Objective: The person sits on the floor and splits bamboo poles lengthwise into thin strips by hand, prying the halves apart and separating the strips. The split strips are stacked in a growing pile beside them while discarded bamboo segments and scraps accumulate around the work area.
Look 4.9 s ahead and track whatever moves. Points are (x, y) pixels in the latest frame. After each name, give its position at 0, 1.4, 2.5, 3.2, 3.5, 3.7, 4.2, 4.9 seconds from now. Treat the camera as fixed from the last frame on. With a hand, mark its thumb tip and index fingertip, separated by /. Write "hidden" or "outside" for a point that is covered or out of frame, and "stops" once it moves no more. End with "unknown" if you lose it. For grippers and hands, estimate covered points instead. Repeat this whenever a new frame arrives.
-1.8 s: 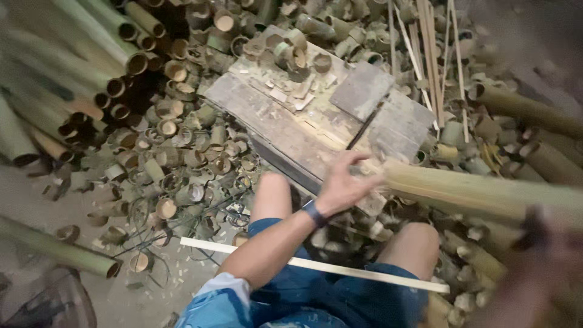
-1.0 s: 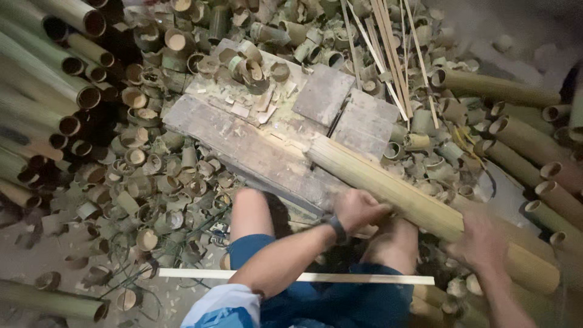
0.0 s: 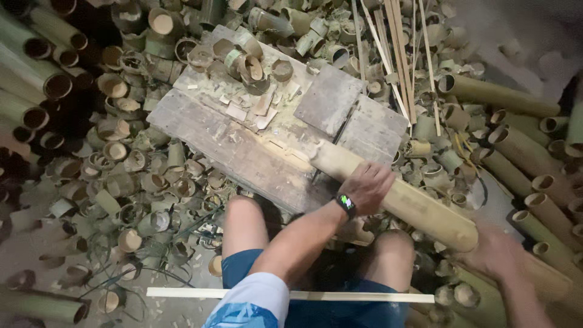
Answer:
yellowish bamboo pole: (437, 219) (442, 215) outside hidden hidden hidden hidden hidden
green bamboo pole: hidden hidden outside outside outside outside (410, 318) (390, 273)
thin tan bamboo measuring strip: (442, 206) (447, 203) outside (485, 322) outside outside (408, 298) (413, 279)
left hand: (383, 191)/(390, 175) (385, 186)/(404, 166) outside/(424, 317) (405, 326)/(406, 309) (415, 316)/(412, 296) (447, 317)/(429, 286) (318, 243)/(330, 225) (303, 194)/(303, 177)
right hand: (452, 256)/(469, 224) (446, 239)/(461, 218) outside outside (482, 313)/(462, 304) (438, 327)/(416, 312) outside outside/(454, 296)

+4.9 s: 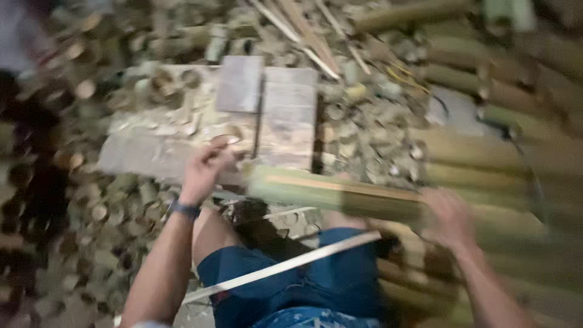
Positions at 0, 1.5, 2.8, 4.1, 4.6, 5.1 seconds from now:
green bamboo pole: (364, 199) (373, 132) (376, 178) (344, 180) (385, 159) (331, 127)
thin tan bamboo measuring strip: (383, 192) hidden (374, 157) (317, 170) (386, 154) (343, 136)
left hand: (232, 153)/(231, 140) (329, 145)/(319, 110) (225, 150)/(231, 153) (197, 161)/(191, 155) (234, 160)/(222, 156) (296, 98)/(300, 86)
right hand: (421, 231)/(420, 189) (404, 156)/(405, 119) (395, 197)/(394, 163) (325, 197)/(336, 188) (367, 160)/(377, 147) (384, 168)/(376, 128)

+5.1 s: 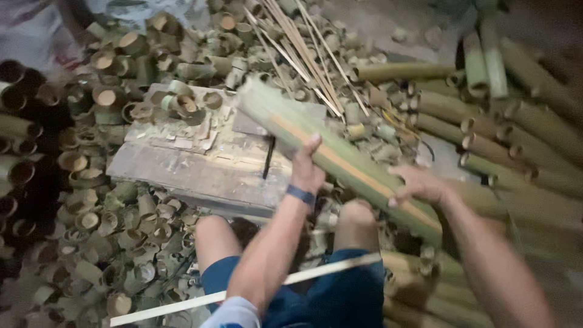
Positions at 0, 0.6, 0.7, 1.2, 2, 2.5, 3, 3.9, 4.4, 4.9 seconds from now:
green bamboo pole: (342, 162) (359, 177) (359, 175) (364, 170) (365, 162) (375, 161) (456, 265) hidden hidden hidden
green bamboo pole: hidden hidden hidden hidden hidden hidden hidden (507, 303) (475, 303) (353, 250)
thin tan bamboo measuring strip: (351, 171) (370, 168) (368, 166) hidden hidden hidden hidden outside (439, 276) (386, 251)
left hand: (315, 135)/(316, 124) (330, 191)/(325, 167) (329, 194)/(324, 160) (323, 174)/(327, 148) (327, 155)/(330, 142) (332, 167)/(328, 134) (369, 248)/(370, 233) (378, 264)/(379, 254) (414, 273)/(404, 243) (267, 224)/(276, 204)
right hand: (385, 204)/(378, 167) (371, 191)/(367, 162) (371, 191)/(369, 167) (380, 193)/(378, 165) (381, 184)/(387, 165) (376, 182)/(378, 153) (441, 283)/(440, 283) (533, 308)/(524, 322) (415, 269)/(402, 264) (410, 265)/(412, 251)

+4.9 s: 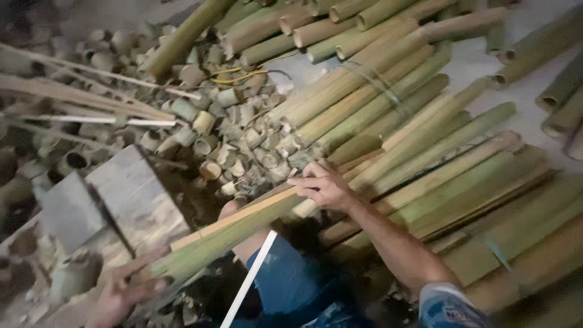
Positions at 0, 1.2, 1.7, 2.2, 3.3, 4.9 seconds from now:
green bamboo pole: (260, 219) (247, 138) (238, 131) (236, 125) (274, 157) (246, 68)
thin tan bamboo measuring strip: (278, 197) (226, 134) (210, 124) (213, 119) (246, 159) (222, 109)
short green bamboo offcut: (76, 276) outside outside outside hidden hidden
short green bamboo offcut: hidden hidden hidden (115, 224) (87, 217) hidden
left hand: (161, 283)/(160, 254) (24, 224)/(13, 220) (175, 171)/(146, 152) (172, 176)/(151, 158) (62, 218)/(66, 224) (129, 251)/(105, 245)
right hand: (299, 191)/(291, 180) (246, 154)/(218, 135) (232, 151)/(219, 132) (232, 146)/(215, 118) (266, 182)/(245, 157) (190, 136)/(208, 122)

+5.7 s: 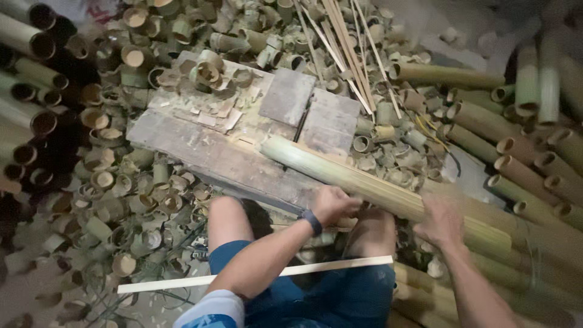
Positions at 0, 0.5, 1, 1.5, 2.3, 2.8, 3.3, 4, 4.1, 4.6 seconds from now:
green bamboo pole: (387, 196) (393, 185) (399, 180) (401, 179) (435, 248) outside outside hidden hidden hidden
thin tan bamboo measuring strip: (396, 193) (398, 176) (413, 172) (415, 170) (435, 235) outside outside (426, 274) (425, 260) (447, 284)
short green bamboo offcut: hidden hidden hidden (282, 143) (344, 146) (400, 148) hidden hidden hidden hidden
left hand: (358, 187)/(355, 188) (348, 183)/(356, 155) (355, 174)/(359, 149) (356, 181)/(361, 153) (333, 199)/(349, 177) (392, 198)/(407, 158) (343, 248)/(349, 228) (360, 256)/(363, 240) (389, 262)/(391, 248) (414, 291)/(414, 276)
right hand: (419, 224)/(422, 203) (423, 212)/(427, 187) (422, 209)/(430, 178) (418, 203)/(426, 177) (446, 281)/(463, 256) outside outside (416, 280)/(433, 288) (416, 280)/(430, 288) (426, 277)/(437, 289)

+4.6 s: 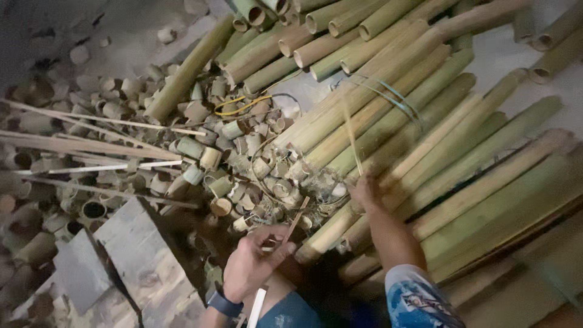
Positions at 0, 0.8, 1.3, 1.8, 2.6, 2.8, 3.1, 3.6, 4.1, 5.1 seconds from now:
yellowish bamboo pole: (414, 137) (394, 194) (230, 294) (237, 262) (231, 175) (237, 165) (233, 164) (234, 159) (229, 155) (230, 209)
thin tan bamboo measuring strip: (358, 164) (295, 195) (235, 270) (251, 237) (221, 163) (223, 150) (225, 149) (224, 146) (222, 143) (209, 209)
short tan bamboo offcut: hidden hidden hidden hidden hidden hidden hidden hidden (123, 265) outside
left hand: (291, 247)/(287, 231) (305, 228)/(311, 219) outside outside (192, 229)/(157, 212) (175, 205)/(159, 195) (178, 227)/(147, 214) (193, 217)/(153, 205) (191, 217)/(150, 195) outside
right hand: (342, 180)/(361, 173) (327, 242)/(329, 213) (276, 245)/(268, 239) (271, 219)/(261, 211) (255, 181)/(231, 161) (257, 172)/(233, 148) (256, 169)/(235, 143) (254, 169)/(233, 143) (251, 169)/(238, 143) (229, 245)/(214, 212)

